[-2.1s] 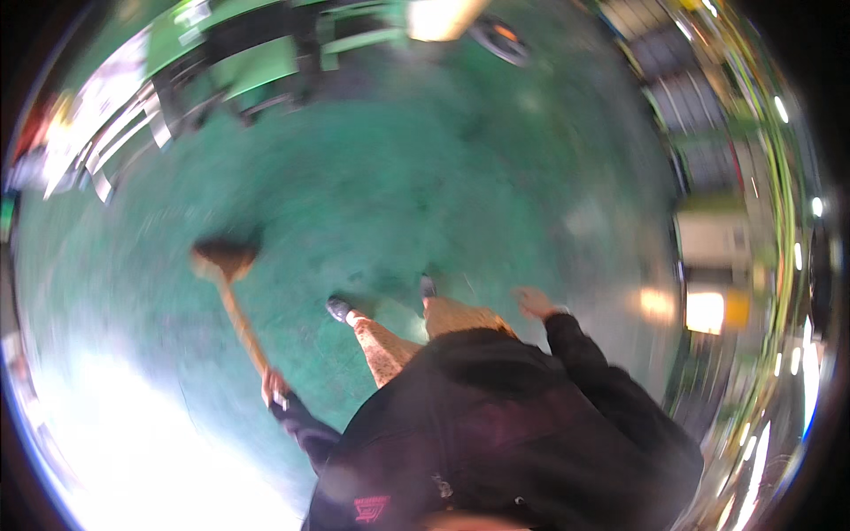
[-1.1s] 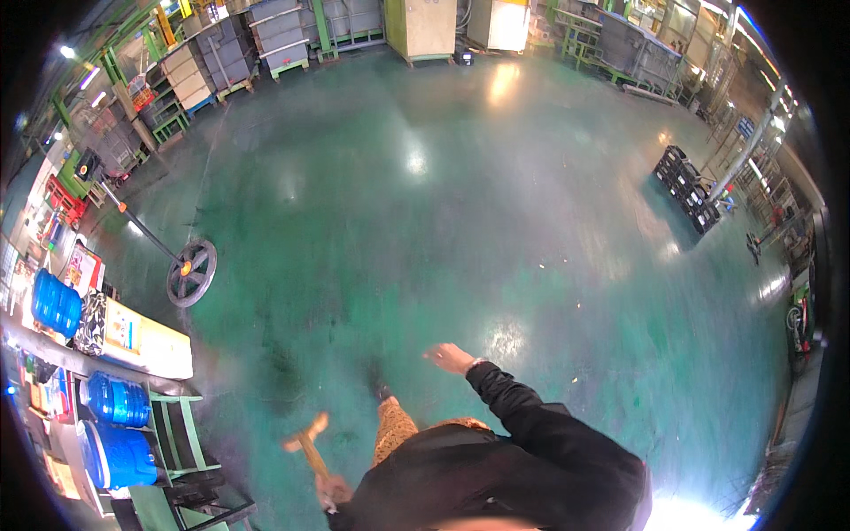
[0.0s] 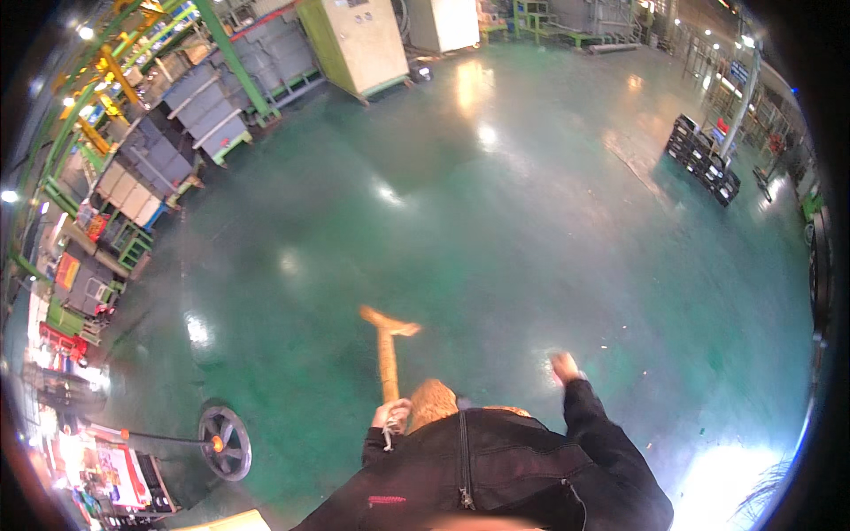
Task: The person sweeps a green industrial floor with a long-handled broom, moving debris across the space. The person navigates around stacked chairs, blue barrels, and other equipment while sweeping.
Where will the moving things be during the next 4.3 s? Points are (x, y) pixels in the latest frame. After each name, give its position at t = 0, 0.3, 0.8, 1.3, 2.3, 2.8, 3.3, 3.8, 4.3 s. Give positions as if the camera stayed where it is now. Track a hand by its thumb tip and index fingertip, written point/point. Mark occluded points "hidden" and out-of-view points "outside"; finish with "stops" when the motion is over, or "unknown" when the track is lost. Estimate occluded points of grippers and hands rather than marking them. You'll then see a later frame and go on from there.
straw broom with yellow handle: (386, 356) (338, 300) (365, 165) (399, 104) (498, 97) (469, 61) (435, 68) (506, 81) (504, 51)
left hand: (398, 402)/(401, 405) (359, 324)/(357, 328) (374, 188)/(371, 191) (403, 119)/(399, 122) (485, 101)/(487, 106) (456, 66)/(457, 70) (436, 75)/(434, 75) (488, 82)/(489, 85) (484, 53)/(485, 56)
right hand: (550, 366)/(550, 361) (511, 222)/(504, 217) (546, 328)/(545, 333) (501, 100)/(498, 100) (491, 124)/(490, 128) (517, 119)/(517, 122) (507, 94)/(506, 97) (493, 93)/(492, 97) (531, 89)/(531, 92)

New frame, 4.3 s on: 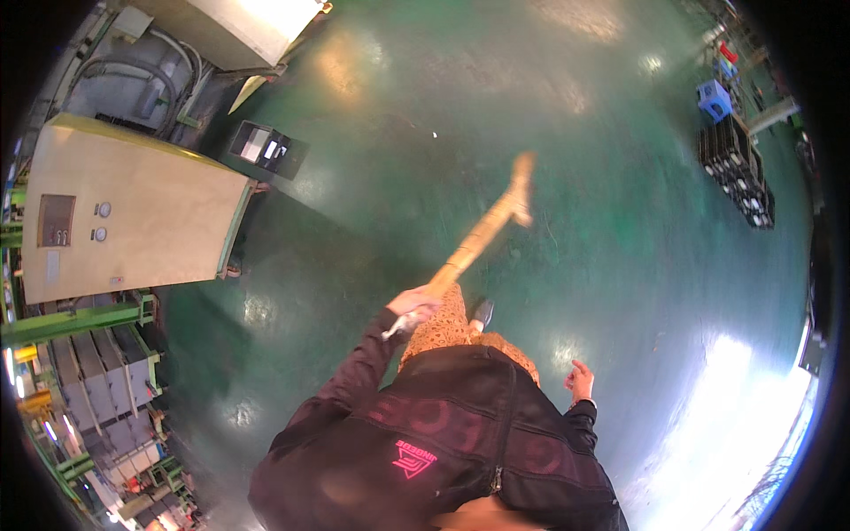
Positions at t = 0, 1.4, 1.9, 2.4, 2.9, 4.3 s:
straw broom with yellow handle: (489, 226) (587, 125) (375, 24) (433, 26) (596, 100) (705, 178)
left hand: (438, 302)/(440, 293) (554, 139)/(550, 141) (384, 60)/(380, 56) (431, 58)/(427, 57) (554, 94)/(554, 93) (686, 146)/(685, 145)
right hand: (575, 370)/(573, 361) (602, 267)/(600, 261) (586, 162)/(582, 163) (601, 149)/(598, 152) (547, 205)/(545, 205) (650, 195)/(647, 196)

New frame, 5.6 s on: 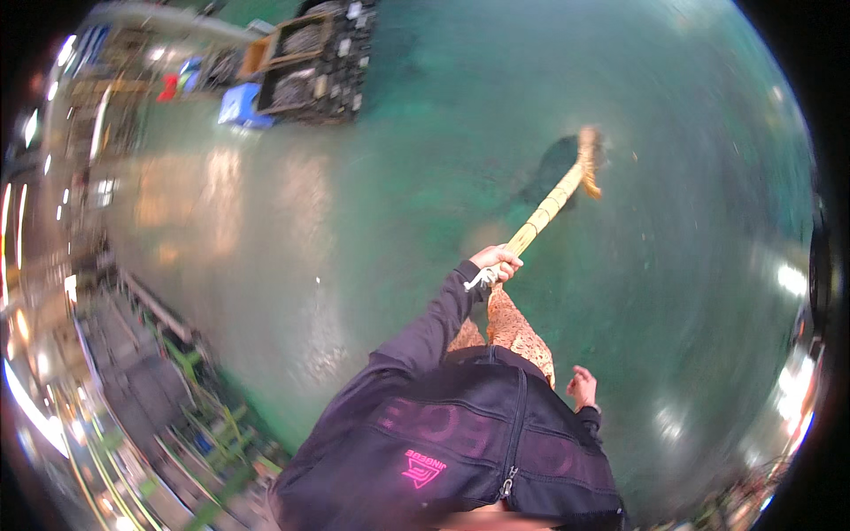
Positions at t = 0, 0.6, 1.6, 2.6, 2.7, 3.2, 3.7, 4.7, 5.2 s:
straw broom with yellow handle: (554, 202) (340, 322) (483, 98) (632, 65) (677, 64) (699, 167) (618, 172) (658, 266) (633, 309)
left hand: (518, 266)/(518, 251) (390, 367)/(378, 362) (481, 160)/(478, 163) (598, 76)/(599, 78) (643, 68)/(642, 67) (617, 107)/(631, 123) (584, 141)/(580, 143) (643, 117)/(658, 138) outside/(562, 4)
right hand: (578, 375)/(574, 368) (633, 293)/(628, 282) (609, 291)/(600, 284) (588, 284)/(590, 273) (572, 270)/(575, 260) (531, 232)/(535, 223) (500, 227)/(505, 225) (629, 200)/(618, 196) (605, 258)/(602, 262)

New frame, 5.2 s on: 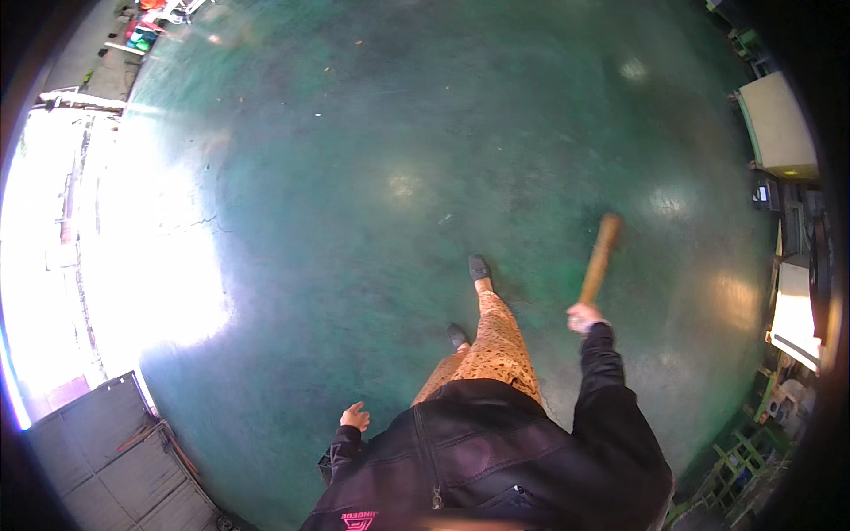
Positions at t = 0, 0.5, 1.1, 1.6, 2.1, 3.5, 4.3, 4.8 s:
straw broom with yellow handle: (599, 260) (407, 181) (596, 164) (349, 146) (482, 89) (482, 27) (311, 62) outside
left hand: (367, 412)/(365, 403) (376, 356)/(373, 344) (341, 347)/(343, 337) (317, 322)/(320, 312) (314, 297)/(318, 290) (337, 283)/(345, 270) (317, 198)/(323, 203) (281, 192)/(286, 188)
right hand: (569, 312)/(573, 315) (460, 256)/(458, 256) (585, 187)/(590, 189) (360, 202)/(367, 191) (475, 175)/(491, 166) (486, 67)/(497, 62) (330, 84)/(335, 79) (386, 20)/(399, 14)

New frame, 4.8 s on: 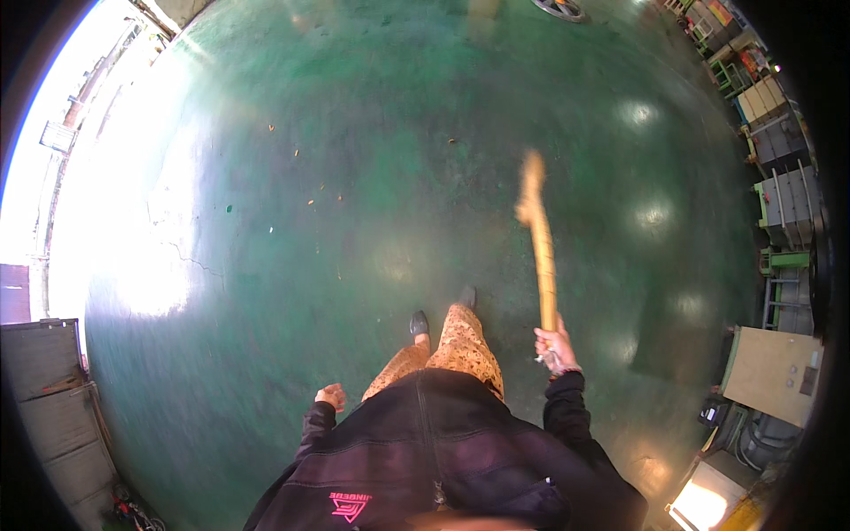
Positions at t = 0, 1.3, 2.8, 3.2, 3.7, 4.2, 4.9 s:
straw broom with yellow handle: (542, 243) (453, 98) (382, 38) (404, 29) (270, 50) outside outside
left hand: (339, 391)/(342, 383) (361, 281)/(362, 276) (332, 245)/(334, 247) (312, 148)/(312, 151) (312, 190)/(320, 188) (251, 111)/(254, 114) (285, 46)/(288, 58)
right hand: (539, 332)/(550, 312) (501, 164)/(499, 155) (412, 51)/(416, 50) (415, 41)/(418, 38) (303, 42)/(304, 46) (394, 8)/(403, 6) outside/(487, 0)

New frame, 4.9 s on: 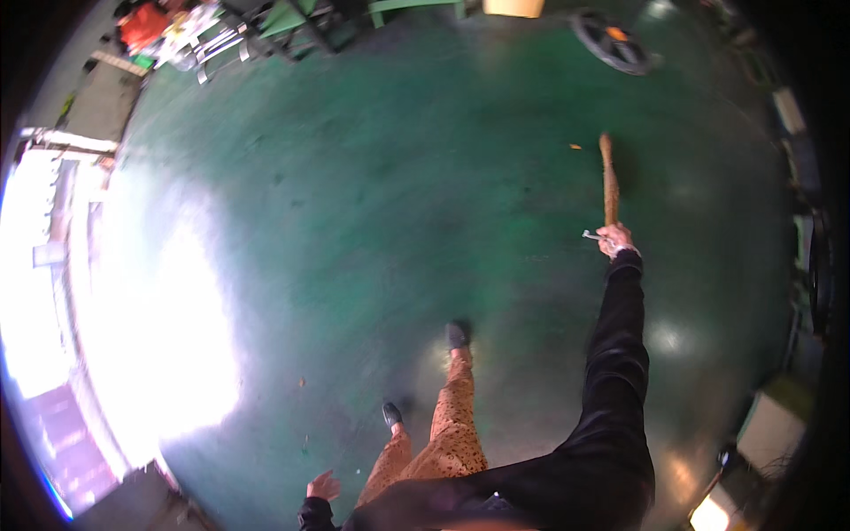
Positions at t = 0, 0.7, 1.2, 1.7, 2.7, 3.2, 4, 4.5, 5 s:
straw broom with yellow handle: (611, 189) (297, 333) (329, 210) (273, 171) (188, 145) (174, 168) (123, 181) (165, 98) (116, 195)
left hand: (322, 475)/(332, 471) (342, 472)/(343, 463) (322, 454)/(322, 446) (272, 430)/(273, 425) (213, 350)/(219, 347) (167, 342)/(172, 340) (161, 318)/(165, 315) (129, 262)/(134, 261) (127, 255)/(132, 255)
right hand: (602, 229)/(609, 231) (368, 369)/(362, 355) (362, 250)/(369, 248) (288, 196)/(290, 196) (199, 172)/(203, 167) (182, 176)/(182, 187) (128, 193)/(133, 187) (168, 109)/(168, 110) (124, 193)/(126, 192)

